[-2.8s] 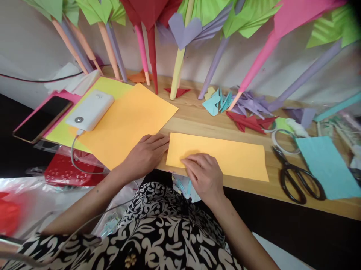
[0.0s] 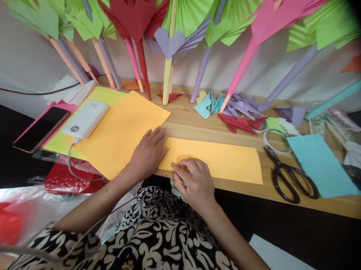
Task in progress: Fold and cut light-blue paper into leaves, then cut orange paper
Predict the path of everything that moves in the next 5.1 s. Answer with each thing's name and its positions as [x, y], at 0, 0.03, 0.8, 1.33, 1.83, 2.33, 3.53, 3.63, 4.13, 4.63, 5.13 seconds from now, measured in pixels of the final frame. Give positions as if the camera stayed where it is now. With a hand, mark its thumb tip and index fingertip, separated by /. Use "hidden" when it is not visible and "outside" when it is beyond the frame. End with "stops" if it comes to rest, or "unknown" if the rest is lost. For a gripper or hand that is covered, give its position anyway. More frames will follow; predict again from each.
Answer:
folded orange paper strip: [210, 160] [210, 160] [213, 160] [215, 165] [216, 164] [213, 162] [218, 148] [216, 120] [234, 84] [224, 87] [235, 81]
left hand: [168, 149]/[171, 137] [168, 150]/[172, 138] [173, 156]/[180, 148] [175, 157]/[188, 147] [180, 156]/[192, 147] [179, 157]/[188, 148] [169, 132]/[169, 131] [172, 106]/[170, 105] [189, 90]/[186, 88] [197, 108]/[191, 117] [196, 108]/[188, 118]
right hand: [176, 171]/[172, 165] [176, 171]/[172, 165] [176, 173]/[173, 168] [174, 174]/[173, 172] [180, 157]/[184, 140] [191, 162]/[200, 144] [275, 163]/[271, 168] [291, 128]/[281, 137] [208, 110]/[201, 116] [225, 99]/[218, 112] [320, 82]/[286, 105]

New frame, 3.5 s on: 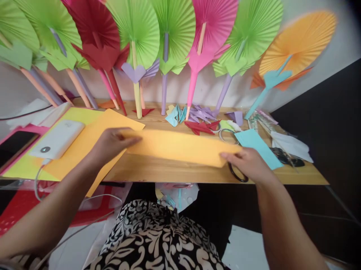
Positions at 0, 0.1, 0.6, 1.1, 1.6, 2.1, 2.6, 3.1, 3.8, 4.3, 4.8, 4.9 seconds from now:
folded orange paper strip: [180, 147] [175, 126] [182, 100] [180, 102] [186, 98] [195, 95] [183, 145] [176, 152] [177, 167] [159, 130] [158, 118] [155, 115]
left hand: [140, 139]/[141, 139] [139, 118]/[140, 118] [152, 106]/[151, 104] [163, 119]/[160, 127] [162, 119]/[158, 127] [167, 120]/[166, 128] [149, 105]/[159, 114] [166, 119]/[168, 119] [165, 120]/[165, 124] [127, 100]/[128, 102] [156, 110]/[160, 109] [155, 110]/[157, 107]
right hand: [221, 152]/[221, 157] [223, 126]/[221, 133] [168, 119]/[167, 125] [181, 111]/[180, 120] [231, 96]/[222, 111] [187, 110]/[183, 111] [175, 123]/[171, 116] [182, 113]/[179, 116] [168, 128]/[168, 131] [177, 126]/[177, 129] [179, 119]/[178, 122] [178, 120]/[177, 123]

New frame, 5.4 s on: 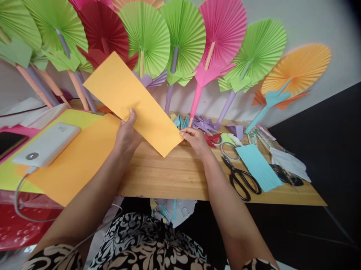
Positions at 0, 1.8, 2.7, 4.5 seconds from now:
folded orange paper strip: [135, 103] [192, 86] [140, 112] [156, 141]
black-handled scissors: [239, 176] [239, 176] [239, 176] [208, 182]
left hand: [136, 106]/[139, 101] [160, 131]/[176, 121] [142, 112]/[139, 106] [160, 127]/[159, 129]
right hand: [180, 133]/[178, 135] [197, 119]/[192, 127] [178, 141]/[183, 148] [207, 194]/[207, 173]

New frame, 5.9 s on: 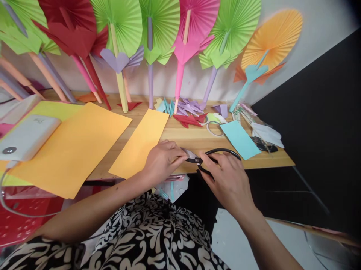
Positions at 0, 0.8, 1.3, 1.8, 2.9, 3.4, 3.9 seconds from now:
folded orange paper strip: [142, 142] [142, 142] [142, 142] [141, 145] [141, 75] [118, 1] [125, 69]
black-handled scissors: [205, 160] [212, 154] [193, 141] [176, 164] [199, 134] [194, 111] [187, 115]
left hand: [187, 156]/[187, 158] [165, 160]/[171, 165] [164, 233]/[175, 193] [140, 180]/[149, 173] [134, 88]/[129, 65] [122, 5]/[124, 3] [106, 45]/[110, 49]
right hand: [204, 168]/[199, 153] [208, 161]/[205, 145] [196, 135]/[182, 133] [164, 163]/[167, 153] [183, 136]/[185, 117] [181, 114]/[184, 98] [191, 109]/[173, 112]

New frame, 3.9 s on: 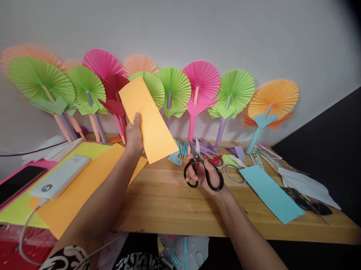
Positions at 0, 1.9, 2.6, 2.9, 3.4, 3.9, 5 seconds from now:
folded orange paper strip: [148, 120] hidden [149, 118] [147, 113] [155, 115] [153, 122] [135, 110]
black-handled scissors: [200, 165] [196, 176] [196, 175] [199, 172] [204, 161] [200, 162] [199, 169]
right hand: [204, 159]/[186, 160] [195, 172]/[179, 173] [195, 171]/[180, 171] [197, 170]/[184, 167] [194, 160]/[197, 147] [192, 162]/[193, 150] [199, 162]/[188, 160]

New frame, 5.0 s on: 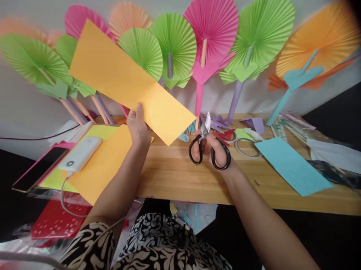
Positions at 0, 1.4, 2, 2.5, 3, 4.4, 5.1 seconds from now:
folded orange paper strip: [133, 85] hidden [135, 84] [133, 91] [130, 98] [132, 98] [130, 96]
black-handled scissors: [206, 143] [192, 161] [205, 147] [196, 150] [182, 143] [184, 145] [184, 145]
right hand: [206, 135]/[194, 134] [188, 160]/[178, 162] [207, 142]/[190, 145] [197, 144]/[181, 150] [181, 137]/[168, 145] [184, 139]/[173, 145] [184, 137]/[172, 145]

